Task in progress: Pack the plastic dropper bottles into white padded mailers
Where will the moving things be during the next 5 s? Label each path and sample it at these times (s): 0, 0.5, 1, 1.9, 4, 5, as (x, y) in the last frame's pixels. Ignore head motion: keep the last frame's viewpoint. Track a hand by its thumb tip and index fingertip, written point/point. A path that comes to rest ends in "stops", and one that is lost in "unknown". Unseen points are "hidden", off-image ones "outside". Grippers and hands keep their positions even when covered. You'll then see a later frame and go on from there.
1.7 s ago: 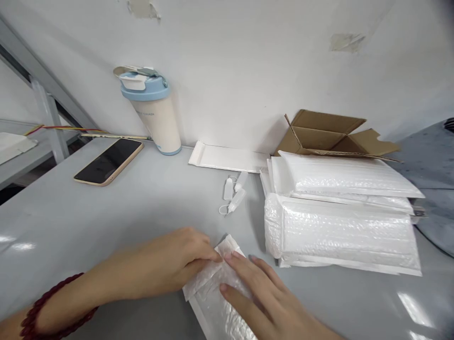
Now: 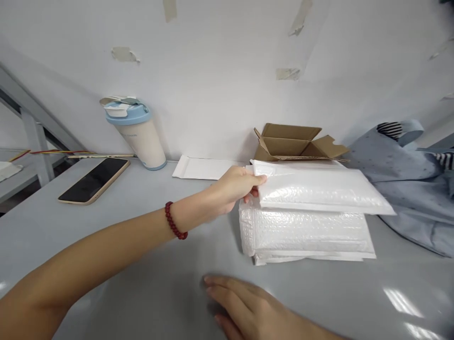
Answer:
white padded mailer: (319, 188) (318, 176) stops
white padded mailer: (206, 168) (206, 168) (215, 169) (213, 251) hidden hidden
small plastic dropper bottle: (217, 207) (217, 207) (217, 207) (217, 207) (217, 207) (184, 230)
left hand: (271, 178)/(262, 190) (259, 160)/(258, 171) (205, 176)/(206, 169) (174, 209)/(192, 203) (193, 213)/(198, 226) (175, 209)/(158, 226)
right hand: (219, 313)/(206, 293) (217, 317)/(207, 297) (217, 314)/(203, 290) (252, 254)/(222, 250) unknown

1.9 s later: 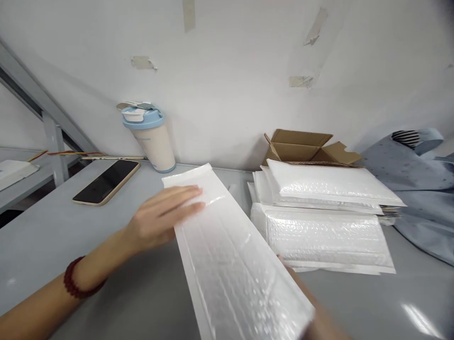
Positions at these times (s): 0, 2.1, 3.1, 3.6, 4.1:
white padded mailer: (231, 260) hidden hidden (226, 268) hidden
small plastic dropper bottle: (226, 212) (226, 212) (195, 235) hidden hidden
left hand: (187, 214)/(204, 208) (204, 218)/(208, 232) (187, 213)/(171, 230) (210, 258)/(203, 278) (213, 214)/(224, 204)

